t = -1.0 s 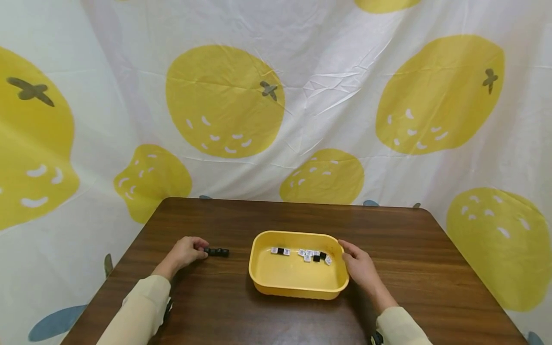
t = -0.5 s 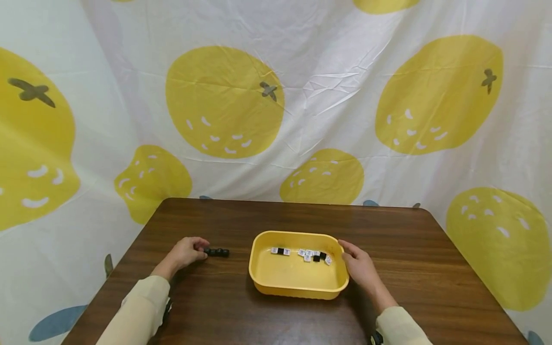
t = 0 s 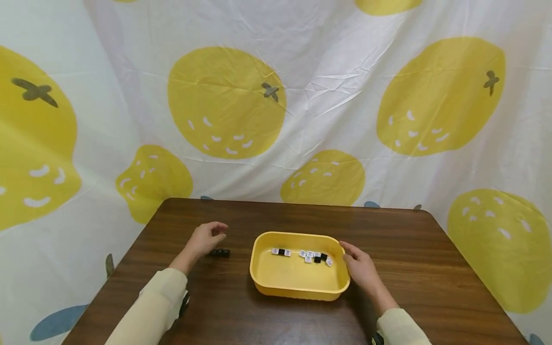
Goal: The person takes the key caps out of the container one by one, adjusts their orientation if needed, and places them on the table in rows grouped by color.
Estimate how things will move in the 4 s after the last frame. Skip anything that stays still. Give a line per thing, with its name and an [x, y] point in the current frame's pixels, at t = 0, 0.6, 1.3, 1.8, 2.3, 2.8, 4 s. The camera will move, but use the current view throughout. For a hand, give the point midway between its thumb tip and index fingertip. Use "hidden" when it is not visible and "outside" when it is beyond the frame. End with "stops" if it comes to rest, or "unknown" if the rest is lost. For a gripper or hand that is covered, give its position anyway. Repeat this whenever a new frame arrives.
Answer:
black key cap: [317, 260] [317, 260] [317, 261] [320, 265] [318, 267] [315, 267] [285, 240]
left hand: [232, 229] [301, 239] [317, 256] [319, 258] [319, 261] [317, 264] [289, 238]

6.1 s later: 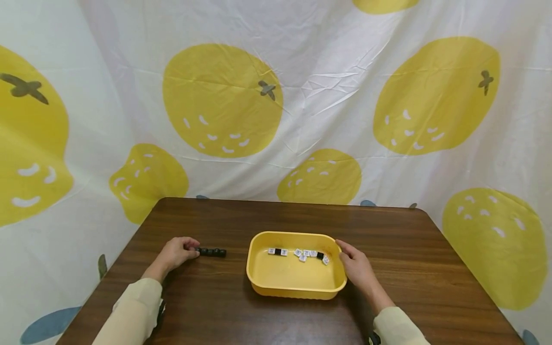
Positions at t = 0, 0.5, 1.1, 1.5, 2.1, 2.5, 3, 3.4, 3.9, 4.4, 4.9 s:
black key cap: [278, 251] [278, 251] [278, 251] [278, 251] [282, 254] [283, 258] [285, 260] [284, 260] [286, 263] [285, 263] [286, 257]
left hand: [207, 245] [217, 231] [284, 238] [280, 249] [285, 254] [284, 256] [286, 256] [286, 254] [286, 260] [288, 259] [291, 256]

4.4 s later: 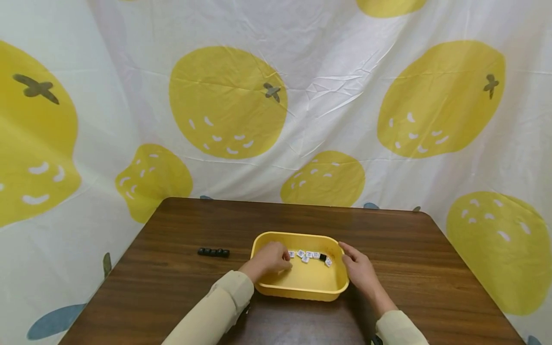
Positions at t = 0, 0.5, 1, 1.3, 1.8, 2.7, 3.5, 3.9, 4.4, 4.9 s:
black key cap: [288, 264] [289, 258] [281, 243] [266, 235] [221, 231] [194, 249] stops
left hand: [291, 260] [294, 257] [286, 241] [273, 234] [230, 229] [202, 244] [204, 241] [219, 230] [279, 233] [317, 249]

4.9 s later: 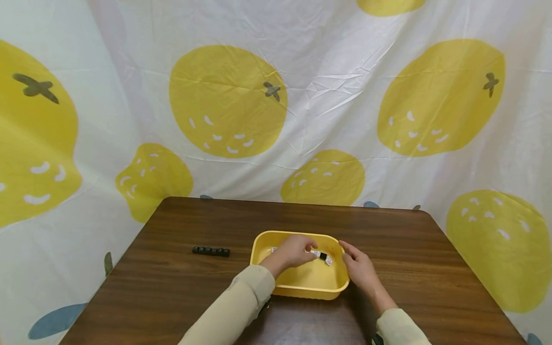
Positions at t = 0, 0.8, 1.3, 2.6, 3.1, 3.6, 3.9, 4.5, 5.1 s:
black key cap: [323, 256] [316, 263] [316, 266] [313, 268] [315, 270] [314, 272] [312, 270] [308, 259] [283, 240]
left hand: [317, 248] [316, 255] [317, 259] [312, 265] [315, 265] [312, 268] [313, 268] [309, 257] [288, 238]

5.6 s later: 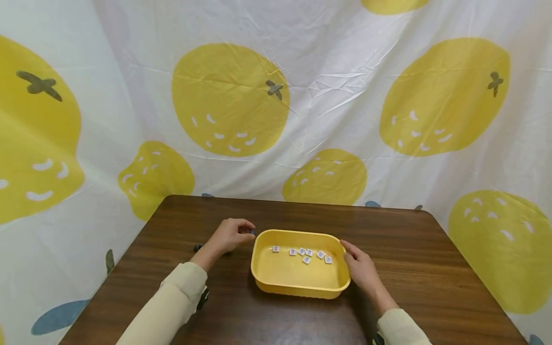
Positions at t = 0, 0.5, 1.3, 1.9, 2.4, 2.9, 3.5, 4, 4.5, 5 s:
black key cap: [252, 232] [213, 230] [188, 243] [191, 246] stops
left hand: [259, 229] [222, 227] [198, 239] [200, 242] [201, 239] [201, 237] [247, 219] [303, 246] [307, 257] [307, 262]

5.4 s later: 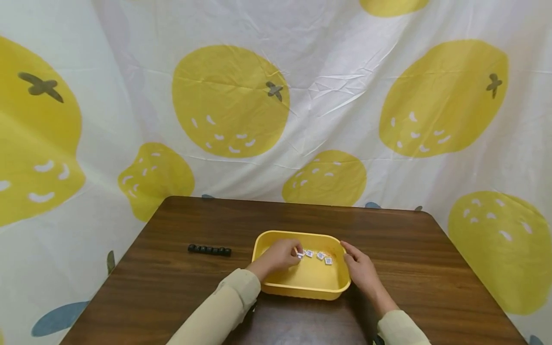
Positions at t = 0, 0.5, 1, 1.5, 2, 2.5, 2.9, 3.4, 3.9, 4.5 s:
white key cap: [299, 255] [296, 253] [284, 241] [251, 237] [225, 259] [223, 273] [222, 275] [222, 275] hidden hidden
left hand: [301, 253] [300, 251] [289, 239] [259, 235] [233, 255] [230, 269] [230, 268] [247, 245] [277, 238] [292, 245]

